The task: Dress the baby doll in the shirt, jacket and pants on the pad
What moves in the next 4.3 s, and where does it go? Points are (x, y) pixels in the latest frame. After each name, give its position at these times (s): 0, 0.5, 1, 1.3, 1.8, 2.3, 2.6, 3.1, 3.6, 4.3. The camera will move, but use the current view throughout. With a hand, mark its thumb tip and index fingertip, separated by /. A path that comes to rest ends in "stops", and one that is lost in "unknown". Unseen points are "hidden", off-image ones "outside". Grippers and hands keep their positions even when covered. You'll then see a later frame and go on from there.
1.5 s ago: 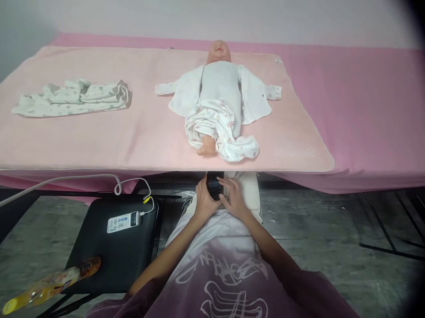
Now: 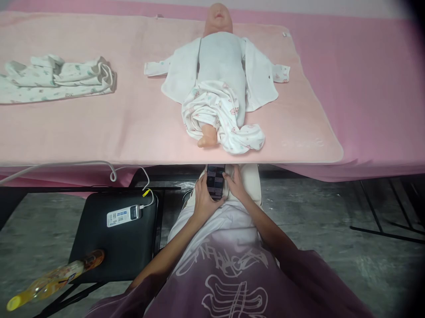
black smartphone: (215, 181) (215, 181) (215, 181) (215, 181) (178, 196) (126, 236) (127, 238) (129, 239) (134, 233) (132, 238)
left hand: (225, 196)/(207, 171) (225, 195)/(207, 171) (226, 195)/(207, 171) (223, 194)/(206, 170) (192, 210)/(167, 192) (143, 226)/(116, 244) (143, 226)/(116, 248) (149, 232)/(116, 251) (154, 232)/(118, 243) (149, 227)/(127, 247)
right hand: (224, 173)/(227, 164) (222, 172)/(228, 163) (222, 172)/(228, 164) (227, 170)/(229, 163) (240, 171)/(238, 168) (239, 170)/(236, 169) (238, 171)/(236, 169) (237, 171)/(236, 170) (237, 171)/(235, 170) (232, 181)/(230, 182)

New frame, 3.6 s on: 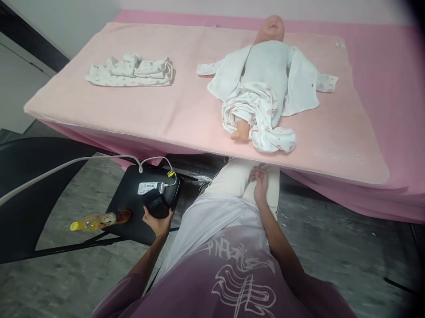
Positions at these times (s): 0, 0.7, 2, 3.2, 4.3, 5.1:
white baby pants with pink print: (256, 116) (256, 116) (259, 114) (260, 120) (263, 117) (265, 115)
left hand: (170, 209)/(143, 208) (168, 203)/(148, 214) (281, 81)/(271, 83) (253, 110)/(260, 109) (253, 112)/(267, 107) (262, 105)/(274, 104)
right hand: (258, 172)/(256, 171) (252, 179)/(249, 180) (270, 106)/(270, 108) (269, 119)/(258, 111) (272, 116)/(262, 106) (273, 103)/(265, 105)

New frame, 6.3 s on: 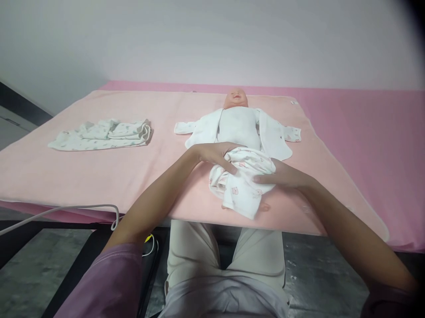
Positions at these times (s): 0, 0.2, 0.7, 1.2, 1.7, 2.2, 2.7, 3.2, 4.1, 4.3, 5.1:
white baby pants with pink print: (243, 178) (245, 179) (245, 178) (244, 176) (246, 173) (247, 170) (256, 198) (255, 201) (248, 186) (248, 180) (240, 181)
left hand: (237, 178)/(256, 162) (236, 181)/(246, 172) (237, 184)/(239, 177) (239, 181)/(241, 176) (244, 174)/(244, 174) (249, 181)/(254, 170) (247, 186)/(265, 178) (248, 193)/(256, 187) (241, 185)/(254, 175) (242, 184)/(255, 172) (235, 160)/(229, 172)
right hand: (252, 180)/(239, 163) (258, 171)/(240, 161) (259, 186)/(241, 173) (259, 185)/(244, 172) (262, 177)/(255, 184) (254, 177)/(244, 166) (250, 207)/(257, 206) (258, 214)/(263, 210) (257, 194)/(263, 192) (260, 186)/(263, 183) (242, 156)/(257, 168)

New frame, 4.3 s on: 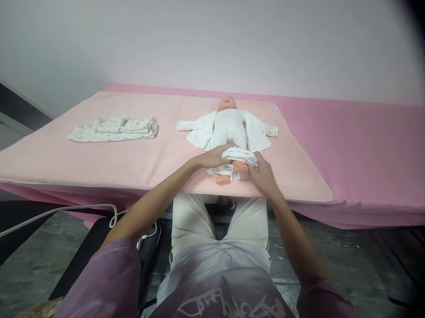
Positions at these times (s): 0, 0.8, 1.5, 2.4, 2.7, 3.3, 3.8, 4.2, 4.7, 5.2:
white baby pants with pink print: (236, 161) (231, 160) (231, 161) (233, 152) (230, 153) (231, 155) (231, 151) stops
left hand: (232, 163)/(242, 155) (227, 144)/(223, 155) (234, 152)/(227, 150) (216, 126)/(225, 137) (215, 129)/(210, 142) (221, 130)/(213, 138) (215, 123)/(212, 131) (224, 125)/(216, 133) (219, 121)/(215, 130) (228, 122)/(224, 125)
right hand: (245, 164)/(248, 163) (232, 142)/(242, 151) (227, 144)/(248, 150) (251, 129)/(246, 141) (242, 135)/(250, 143) (243, 133)/(248, 139) (240, 130)/(245, 137) (242, 122)/(242, 130) (243, 123)/(244, 133) (231, 129)/(237, 128)

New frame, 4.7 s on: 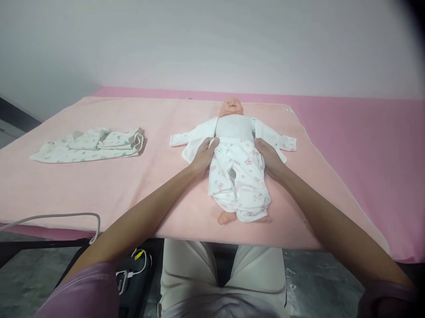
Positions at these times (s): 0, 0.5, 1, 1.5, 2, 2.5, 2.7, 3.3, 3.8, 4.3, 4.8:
white baby pants with pink print: (238, 175) (237, 177) (236, 175) (235, 173) (237, 170) (234, 168) (234, 170) (234, 171) (233, 168) stops
left hand: (222, 136)/(217, 146) (235, 139)/(228, 142) (222, 130)/(220, 144) (220, 127)/(216, 140) (225, 126)/(217, 138) (218, 124)/(212, 130) (226, 125)/(220, 132) (223, 123)/(212, 136) (221, 119)/(216, 129) unknown
right hand: (254, 139)/(255, 151) (238, 146)/(246, 145) (250, 131)/(246, 142) (249, 131)/(252, 139) unknown

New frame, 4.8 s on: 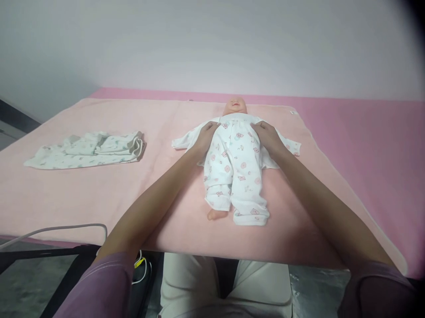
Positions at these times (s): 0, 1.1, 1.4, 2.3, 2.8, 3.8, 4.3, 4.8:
left hand: (222, 122)/(219, 129) (208, 194)/(205, 187) (208, 201)/(207, 199) (245, 219)/(240, 215) (218, 210)/(218, 200) (211, 173)/(210, 176) (212, 174)/(207, 172) (215, 174)/(213, 168)
right hand: (249, 120)/(257, 132) (226, 220)/(226, 211) (224, 217)/(233, 219) (265, 223)/(268, 217) (292, 211)/(283, 200) (267, 172)/(272, 177) (259, 178)/(262, 173) (262, 175)/(262, 172)

